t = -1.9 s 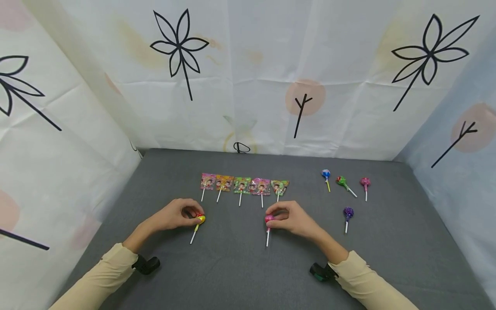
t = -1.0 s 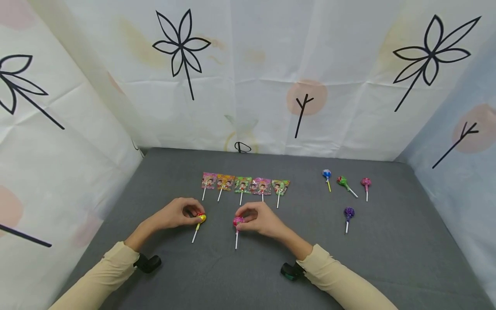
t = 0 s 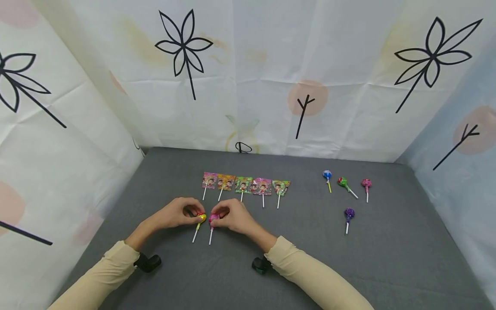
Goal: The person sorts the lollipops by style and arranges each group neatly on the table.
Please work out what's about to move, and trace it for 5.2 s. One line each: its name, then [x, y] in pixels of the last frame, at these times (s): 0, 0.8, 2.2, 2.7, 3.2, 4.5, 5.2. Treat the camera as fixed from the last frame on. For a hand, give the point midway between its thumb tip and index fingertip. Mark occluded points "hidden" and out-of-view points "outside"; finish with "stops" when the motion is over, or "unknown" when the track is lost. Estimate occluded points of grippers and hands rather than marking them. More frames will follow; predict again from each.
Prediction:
right hand: [209, 220] [208, 219] [266, 214] [313, 216] [346, 213] [347, 213] [340, 215]

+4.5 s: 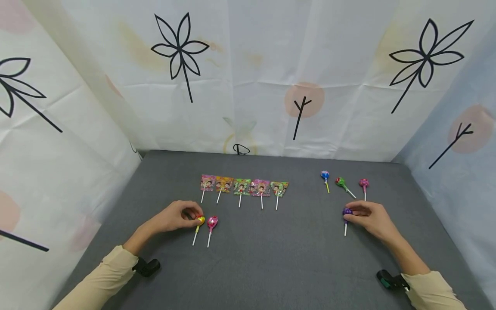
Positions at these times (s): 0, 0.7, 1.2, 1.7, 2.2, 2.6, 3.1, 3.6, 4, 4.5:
round purple lollipop: [346, 216] [339, 217] [319, 220] [295, 221] [266, 226] [244, 228] [229, 227] [225, 226] stops
right hand: [345, 213] [338, 215] [317, 219] [293, 221] [262, 225] [241, 227] [225, 225] [220, 225] [221, 224] [224, 222]

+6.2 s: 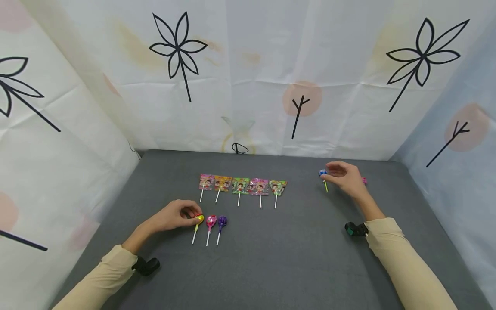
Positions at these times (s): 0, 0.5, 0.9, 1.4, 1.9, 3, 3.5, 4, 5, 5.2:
blue lollipop with yellow stick: [323, 176] [323, 176] [324, 175] [326, 173] [330, 171] [317, 202] [297, 208] [280, 209] [243, 227] [239, 228]
right hand: [325, 172] [323, 171] [321, 173] [324, 171] [329, 168] [316, 200] [296, 207] [279, 208] [241, 226] [237, 227]

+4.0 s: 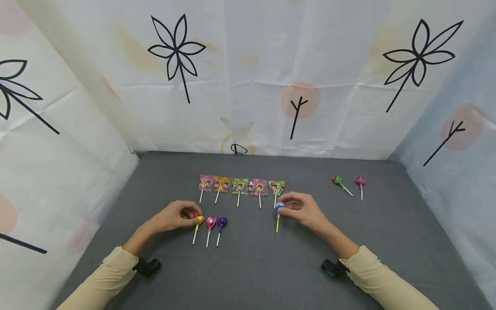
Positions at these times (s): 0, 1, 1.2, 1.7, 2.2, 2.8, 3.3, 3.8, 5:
blue lollipop with yellow stick: [280, 209] [243, 227] [239, 228] stops
right hand: [278, 208] [241, 226] [236, 227] [232, 226] [233, 226] [258, 222] [301, 205] [337, 180] [335, 180]

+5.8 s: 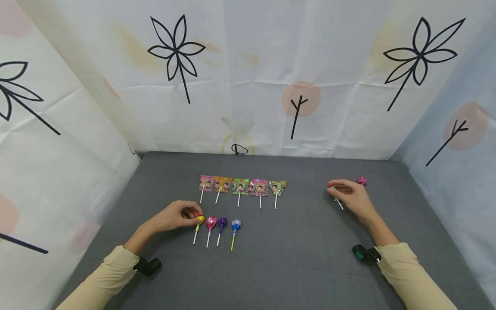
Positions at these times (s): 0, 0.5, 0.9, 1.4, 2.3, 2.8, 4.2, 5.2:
round green and red lollipop: [332, 189] [322, 196] [311, 203] [297, 213] [266, 224] [251, 227] stops
right hand: [329, 187] [319, 194] [309, 201] [296, 211] [263, 223] [248, 227] stops

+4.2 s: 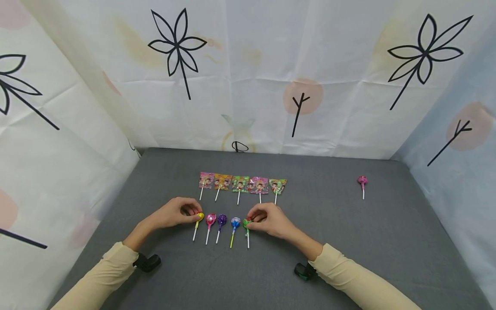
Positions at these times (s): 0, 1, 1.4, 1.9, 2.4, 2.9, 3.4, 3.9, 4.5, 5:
right hand: [246, 225] [247, 226] [247, 225] [248, 225] [247, 226] [249, 227] [248, 226] [247, 225] [260, 221] [307, 212]

